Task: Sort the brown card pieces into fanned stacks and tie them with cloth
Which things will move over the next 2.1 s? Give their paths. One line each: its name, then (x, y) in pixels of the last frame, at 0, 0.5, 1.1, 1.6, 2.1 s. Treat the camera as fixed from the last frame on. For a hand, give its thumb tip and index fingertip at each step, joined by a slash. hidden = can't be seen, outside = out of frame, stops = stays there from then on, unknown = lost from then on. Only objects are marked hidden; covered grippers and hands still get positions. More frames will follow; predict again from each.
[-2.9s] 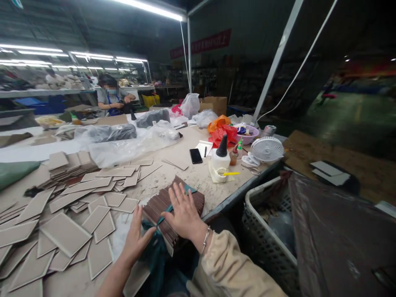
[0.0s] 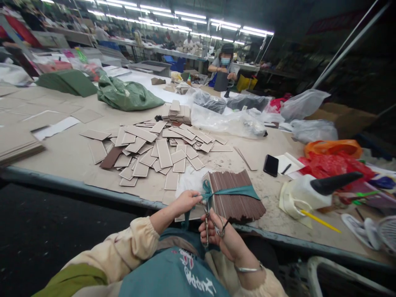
metal scissors: (208, 221) (208, 208) (210, 205) (209, 203) (226, 233)
long teal cloth strip: (187, 214) (187, 212) (186, 213) (186, 213) (197, 226)
left hand: (204, 197)/(201, 204) (203, 197)/(199, 203) (203, 199)/(199, 205) (203, 200)/(199, 206) (197, 230)/(188, 234)
right hand: (211, 208)/(202, 219) (211, 196)/(204, 204) (208, 197)/(204, 206) (203, 196)/(203, 207) (222, 234)/(221, 228)

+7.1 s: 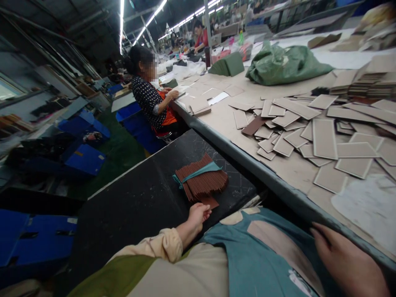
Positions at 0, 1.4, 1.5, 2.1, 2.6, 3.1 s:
single brown card with beige back: (209, 201) (213, 199) (213, 199) (214, 206) (211, 202) (204, 193)
left hand: (210, 206)/(205, 206) (196, 189)/(200, 191) (195, 188)/(198, 188) (198, 192)/(201, 191) (198, 189)/(201, 191) (198, 195)/(202, 205)

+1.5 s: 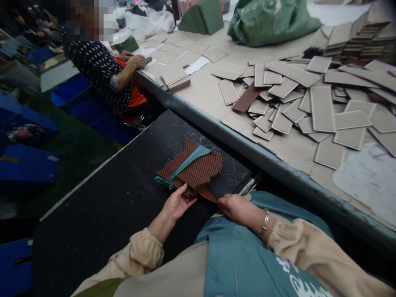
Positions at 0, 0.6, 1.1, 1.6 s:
single brown card with beige back: (207, 195) (211, 205) (206, 199) (196, 190)
left hand: (185, 185)/(188, 185) (189, 190)/(192, 188) (189, 188)/(193, 188) (191, 196)/(196, 205)
right hand: (221, 206)/(220, 209) (221, 213)/(218, 217) (223, 211)/(213, 205) (209, 201)/(211, 205)

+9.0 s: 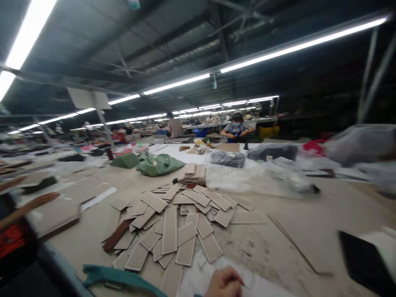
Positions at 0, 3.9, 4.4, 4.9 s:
bunch of loose brown and beige cards: (220, 210) hidden (207, 215) (217, 220)

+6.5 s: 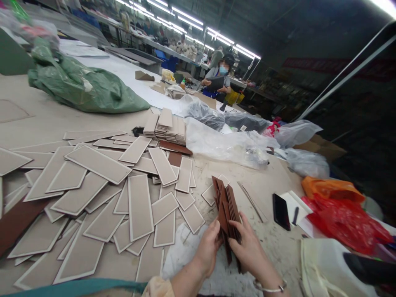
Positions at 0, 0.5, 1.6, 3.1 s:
bunch of loose brown and beige cards: (227, 216) (232, 217) (242, 211) (216, 229)
left hand: (219, 222)/(223, 213) (240, 253)/(240, 227) (228, 230)/(229, 232) (213, 220)/(215, 209)
right hand: (232, 235)/(228, 220) (222, 211)/(239, 193) (237, 220)/(251, 202) (226, 206)/(221, 196)

